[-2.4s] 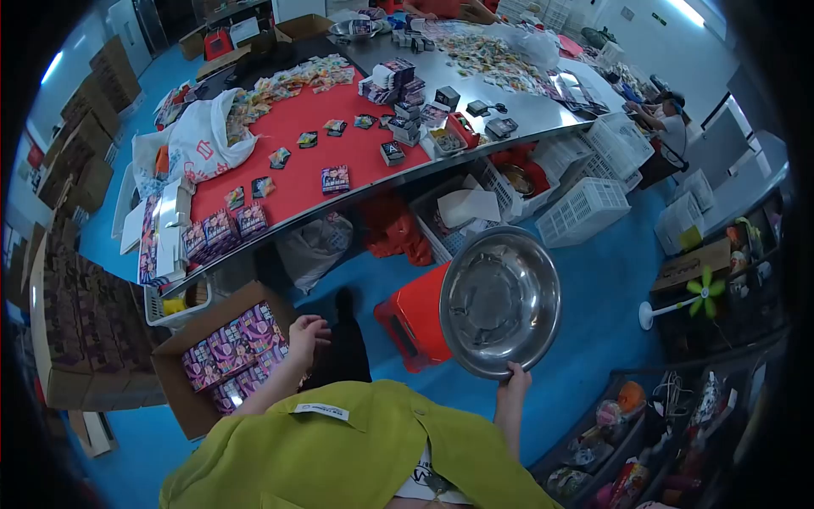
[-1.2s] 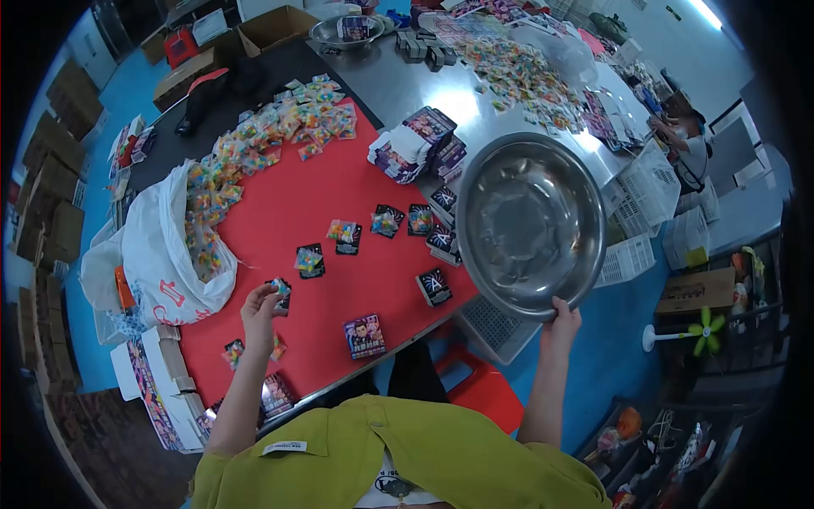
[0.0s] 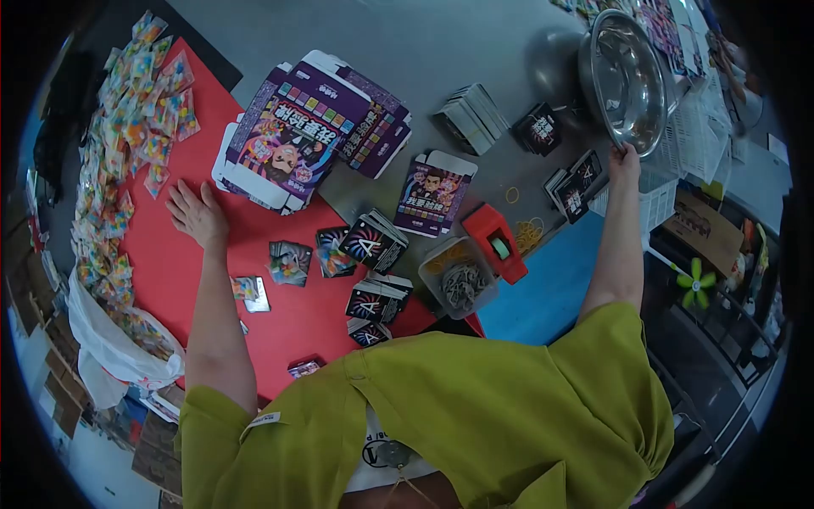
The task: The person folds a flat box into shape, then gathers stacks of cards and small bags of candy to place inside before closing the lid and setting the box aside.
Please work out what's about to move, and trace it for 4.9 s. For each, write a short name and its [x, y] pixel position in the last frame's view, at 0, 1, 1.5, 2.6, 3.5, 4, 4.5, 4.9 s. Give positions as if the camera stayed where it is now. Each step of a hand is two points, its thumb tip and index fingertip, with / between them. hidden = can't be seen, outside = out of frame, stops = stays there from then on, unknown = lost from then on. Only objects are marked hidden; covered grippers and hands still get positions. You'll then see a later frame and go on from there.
steel bowl: [626, 84] [498, 29] stops
banded stack of black cards: hidden outside outside outside [481, 12] [469, 43] stops
right hand: [622, 141]/[624, 141] [593, 54]/[626, 57] outside outside [482, 25]/outside outside outside outside

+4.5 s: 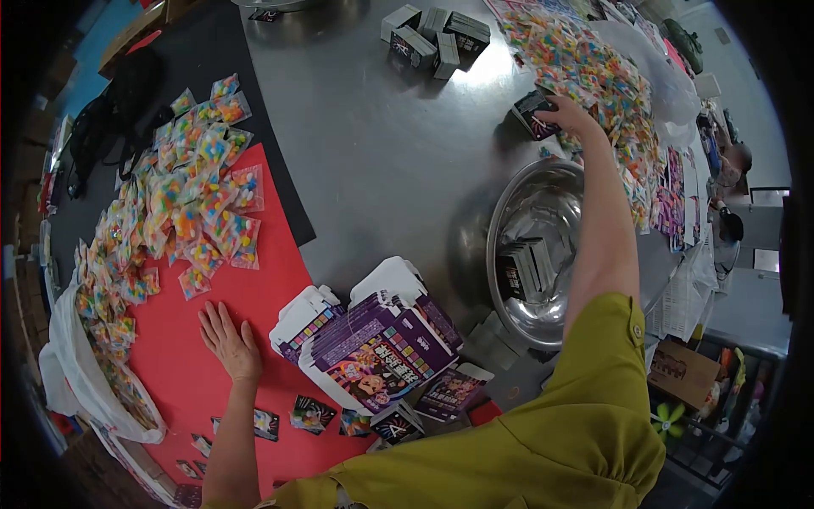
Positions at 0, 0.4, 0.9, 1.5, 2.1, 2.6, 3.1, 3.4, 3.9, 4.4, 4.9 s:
banded stack of black cards: [537, 112] [531, 115] [525, 117] [554, 258] stops
banded stack of black cards: [534, 122] [531, 125] [533, 134] [568, 255] hidden hidden [571, 259] [571, 259] hidden hidden hidden
banded stack of black cards: [467, 32] [467, 32] [467, 32] [467, 32] [464, 30] [510, 61] [602, 232] [554, 216] hidden hidden hidden
banded stacks of black cards: [420, 50] [420, 50] [420, 50] [420, 50] [420, 50] [420, 50] [420, 50] [420, 50] [416, 50] [415, 48] [483, 99]
right hand: [533, 112]/[540, 102] [531, 115]/[545, 104] [526, 129]/[549, 96] [559, 255]/[580, 235] [478, 47]/[476, 3] [506, 76]/[538, 55] [596, 253]/[627, 227] [579, 226]/[571, 186] [412, 48]/[441, 8] [402, 54]/[429, 23] [475, 105]/[500, 76]

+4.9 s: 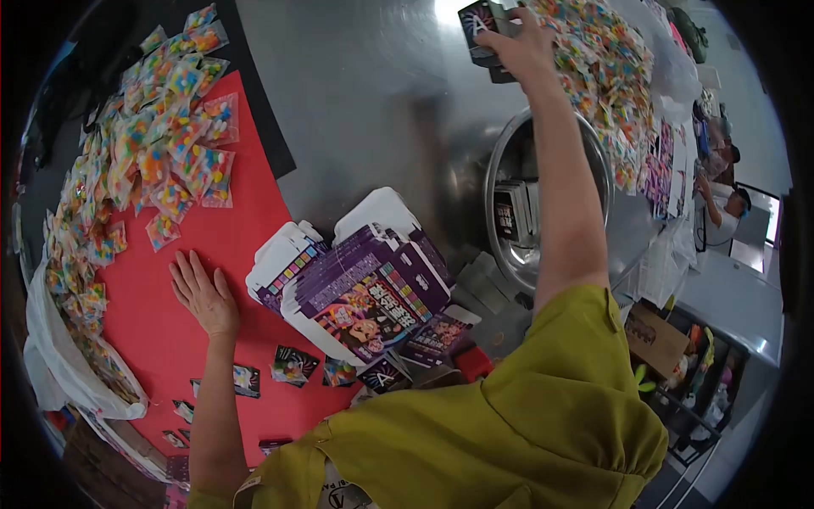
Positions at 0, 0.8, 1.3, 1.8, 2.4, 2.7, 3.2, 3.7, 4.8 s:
banded stacks of black cards: [490, 34] [542, 144] hidden hidden hidden hidden [515, 165] stops
banded stack of black cards: outside outside outside outside outside outside [424, 482] outside outside
banded stack of black cards: outside outside outside outside outside outside [467, 424] outside [460, 481]
left hand: [214, 270]/[190, 251] [215, 268]/[190, 250] [215, 272]/[188, 253] [217, 276]/[190, 254] [217, 276]/[190, 255] [217, 273]/[189, 253] outside/[428, 417] outside [421, 505]/[417, 465]
right hand: [482, 38]/[510, 15] [531, 142]/[569, 138] outside outside outside [405, 0]/outside [433, 463]/[457, 477] outside [415, 505]/outside

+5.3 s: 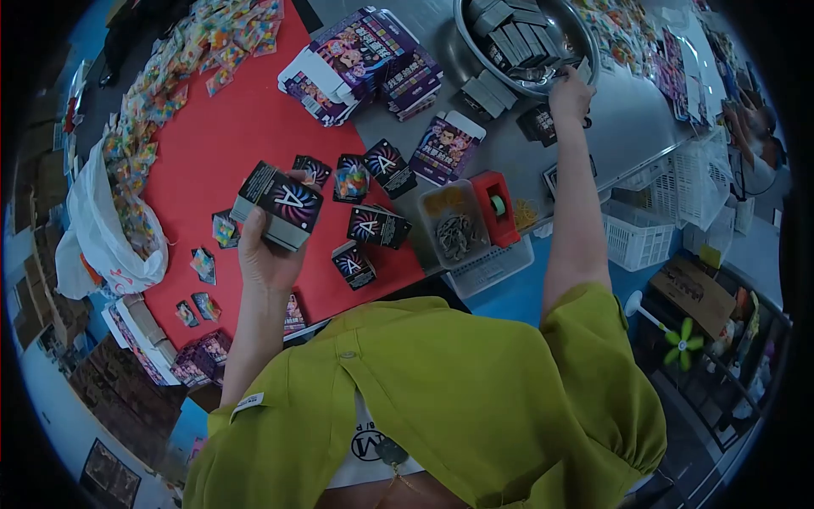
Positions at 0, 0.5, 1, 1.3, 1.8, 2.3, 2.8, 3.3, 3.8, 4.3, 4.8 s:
banded stack of black cards: [277, 205] [270, 237] [272, 253] [277, 257] [293, 245] [307, 236] [304, 234] [302, 236] [305, 238] [308, 240] [308, 249]
banded stack of black cards: [575, 74] [532, 69] stops
thick stack of black cards: [487, 95] [487, 95] [481, 94] [494, 95] [513, 135] [506, 137] stops
left hand: [250, 209]/[274, 168] [255, 238]/[266, 210] [260, 256]/[269, 231] [269, 258]/[276, 237] [285, 244]/[290, 225] [299, 237]/[301, 219] [293, 232]/[298, 216] [295, 236]/[298, 220] [294, 236]/[298, 220] [301, 239]/[305, 223] [301, 248]/[303, 232]
right hand: [564, 76]/[565, 66] [491, 114]/[525, 95] [473, 114]/[501, 91] [487, 116]/[518, 80] [504, 151]/[534, 123] [553, 68]/[553, 57] [518, 56]/[513, 45] [532, 19]/[525, 2] [500, 21]/[491, 7] [548, 78]/[548, 69] [515, 149]/[538, 122]

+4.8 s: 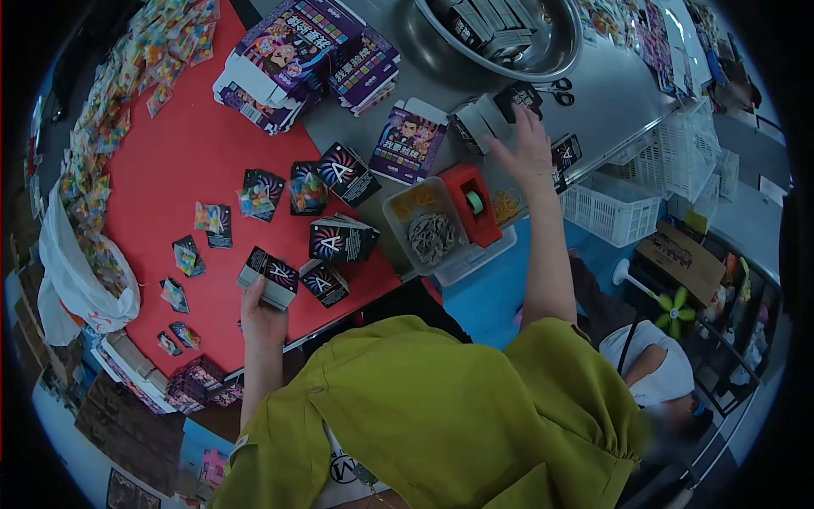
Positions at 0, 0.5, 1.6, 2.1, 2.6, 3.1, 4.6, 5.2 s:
banded stack of black cards: [268, 277] [269, 285] [267, 310] [250, 321] [210, 391] [214, 375] [261, 318] [297, 328]
thick stack of black cards: [478, 123] [486, 110] outside outside [366, 72] [306, 140] hidden hidden
left hand: [260, 279]/[262, 258] [258, 284]/[261, 263] [259, 307]/[258, 293] [243, 320]/[243, 304] [203, 395]/[202, 385] [204, 379]/[207, 364] [258, 321]/[254, 304] [300, 344]/[298, 318]
right hand: [491, 138]/[517, 104] [477, 131]/[512, 88] [447, 15]/outside [458, 6]/outside [356, 75]/[364, 43] [322, 274]/[308, 232] [506, 43]/[508, 37] [329, 313]/[318, 290]

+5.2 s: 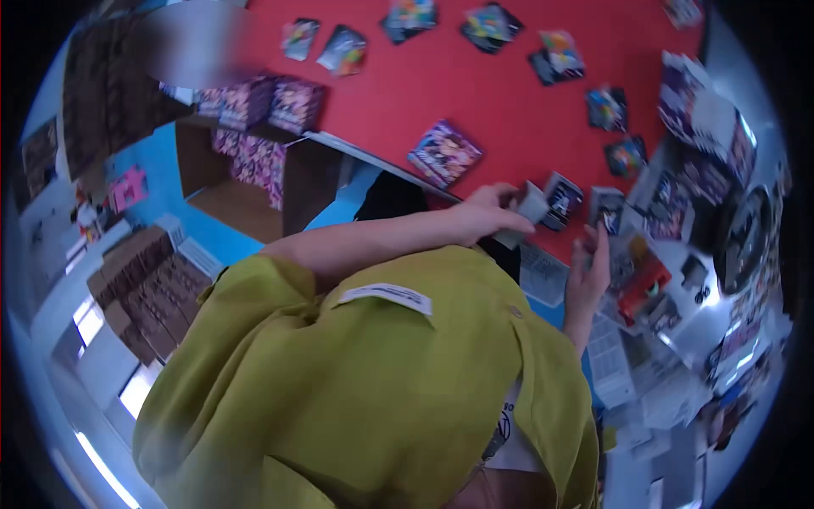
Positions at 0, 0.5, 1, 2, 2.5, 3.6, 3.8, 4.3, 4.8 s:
banded stack of black cards: [527, 210] [391, 184] [416, 170] [550, 209] [557, 206] [622, 224] [705, 292] [696, 275] hidden
stack of black cards: [605, 210] [605, 210] [605, 210] [680, 285] [747, 271] [739, 278] [739, 278] [739, 278] hidden
stack of black cards: [560, 201] [560, 201] [560, 201] [560, 201] [560, 201] [612, 236] [697, 305] [696, 288] [683, 225]
left hand: [531, 229]/[521, 200] [385, 186]/[413, 170] [415, 159]/[437, 145] [564, 213]/[553, 186] [570, 212]/[553, 185] [620, 231]/[616, 203] [709, 297]/[699, 266] [709, 284]/[702, 259] [471, 263]/[474, 264]
right hand: [580, 243]/[600, 225] [381, 215]/[403, 131] [410, 213]/[463, 134] [663, 276]/[691, 289] [740, 264]/[748, 283] [610, 243]/[642, 238] [696, 303]/[711, 305] [690, 281]/[701, 292] [679, 231]/[698, 237]

